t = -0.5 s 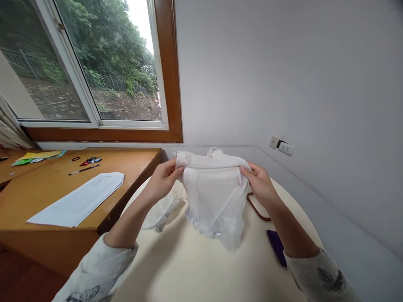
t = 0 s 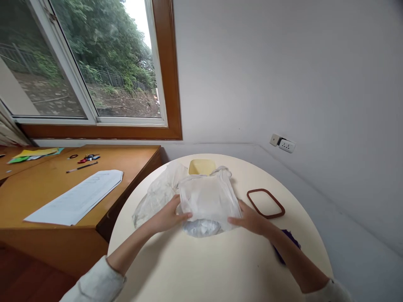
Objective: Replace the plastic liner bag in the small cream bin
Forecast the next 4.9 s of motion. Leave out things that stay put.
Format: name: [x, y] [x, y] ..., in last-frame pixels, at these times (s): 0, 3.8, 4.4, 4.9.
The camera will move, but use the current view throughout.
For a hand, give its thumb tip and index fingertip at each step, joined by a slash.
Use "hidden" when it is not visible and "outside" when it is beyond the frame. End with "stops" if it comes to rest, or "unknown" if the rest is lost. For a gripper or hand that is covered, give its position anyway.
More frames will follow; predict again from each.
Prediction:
white plastic liner bag: [208, 202] [193, 162] [199, 162] [209, 164]
left hand: [192, 214]/[194, 197] [190, 173]/[196, 169] [193, 173]/[201, 166] [191, 171]/[196, 167]
right hand: [229, 219]/[227, 200] [206, 173]/[204, 175] [216, 155]/[213, 155] [237, 157]/[232, 151]

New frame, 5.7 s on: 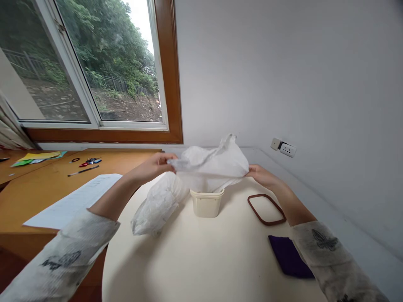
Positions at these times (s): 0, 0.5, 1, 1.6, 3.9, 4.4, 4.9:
white plastic liner bag: [213, 167] [209, 187] [204, 185] [197, 190] [201, 205] stops
small cream bin: [207, 201] [207, 201] [207, 201] [207, 201] [207, 201] [207, 201] [197, 205]
left hand: [177, 170]/[180, 169] [195, 188]/[192, 176] [177, 153]/[173, 154] [177, 170]/[180, 157] unknown
right hand: [245, 176]/[240, 172] [233, 179]/[222, 158] [252, 202]/[249, 212] [223, 197]/[224, 172] [209, 184]/[210, 190] [224, 179]/[225, 178] [213, 220]/[216, 216]

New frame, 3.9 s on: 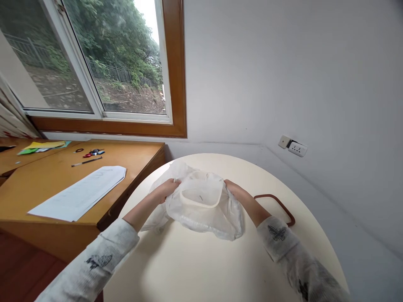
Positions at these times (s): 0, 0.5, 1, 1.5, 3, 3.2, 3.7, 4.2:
white plastic liner bag: [205, 204] [204, 207] [207, 207] [215, 212] [218, 219] stops
small cream bin: [202, 202] [202, 202] [205, 205] [213, 209] [214, 214] stops
right hand: [214, 182]/[215, 188] [232, 178]/[232, 176] [219, 221]/[223, 217] [232, 235]/[227, 237] [226, 207]/[225, 209] [222, 199]/[221, 201] [218, 206]/[219, 205] [218, 202]/[219, 204]

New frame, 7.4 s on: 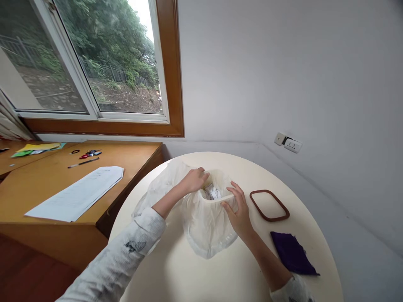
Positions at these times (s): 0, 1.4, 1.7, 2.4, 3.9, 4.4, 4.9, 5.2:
right hand: [224, 201]/[226, 188] [217, 209]/[225, 194] [216, 210]/[226, 193] [216, 211]/[227, 192] [219, 210]/[233, 190] [239, 177]/[231, 168] [239, 182]/[231, 174] [235, 189]/[236, 175]

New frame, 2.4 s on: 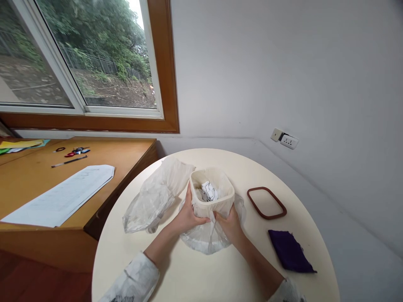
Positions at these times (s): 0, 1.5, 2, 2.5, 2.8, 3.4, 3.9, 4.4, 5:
white plastic liner bag: [212, 211] [211, 212] [209, 216] [210, 219] [210, 221] [210, 221] [210, 221] [213, 220] [211, 217]
brown bin rim ring: [267, 203] [267, 203] [267, 203] [267, 203] [267, 203] [267, 203] [267, 203] [266, 203] [260, 186]
left hand: [211, 220]/[188, 181] [205, 219]/[183, 180] [188, 170]/[190, 164] [189, 178]/[191, 169] [205, 209]/[207, 201] [209, 212]/[207, 210] [210, 211]/[207, 211] [207, 215]/[206, 203] [197, 202]/[199, 192]
right hand: [213, 212]/[224, 192] [216, 212]/[230, 190] [238, 177]/[229, 167] [238, 183]/[229, 174] [233, 190]/[234, 174] [232, 194]/[231, 180] [233, 194]/[229, 180] [257, 203]/[259, 204] [266, 195]/[266, 199]

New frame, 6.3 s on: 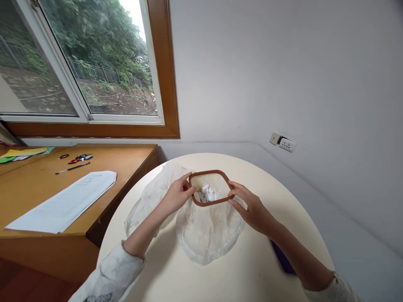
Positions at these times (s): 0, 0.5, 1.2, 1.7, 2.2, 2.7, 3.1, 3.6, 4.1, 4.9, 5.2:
brown bin rim ring: [211, 188] [211, 188] [200, 170] [208, 162] [202, 158] [212, 166] [230, 173] [236, 172] [218, 174] [213, 187] [210, 187]
left hand: [196, 186]/[194, 172] [196, 185]/[193, 173] [183, 174]/[183, 163] [195, 165]/[194, 157] [191, 166]/[189, 158] [193, 169]/[191, 155] [201, 194]/[202, 183] [203, 208]/[205, 203] [200, 185]/[192, 164] [204, 169]/[205, 175] [201, 171]/[201, 178]
right hand: [233, 200]/[229, 199] [233, 201]/[228, 199] [230, 182]/[228, 170] [222, 202]/[224, 183] [222, 205]/[224, 184] [232, 181]/[239, 161] [253, 175]/[251, 163] [258, 178]/[252, 168] [240, 184]/[240, 173] [223, 207]/[220, 201] [221, 204]/[219, 199]

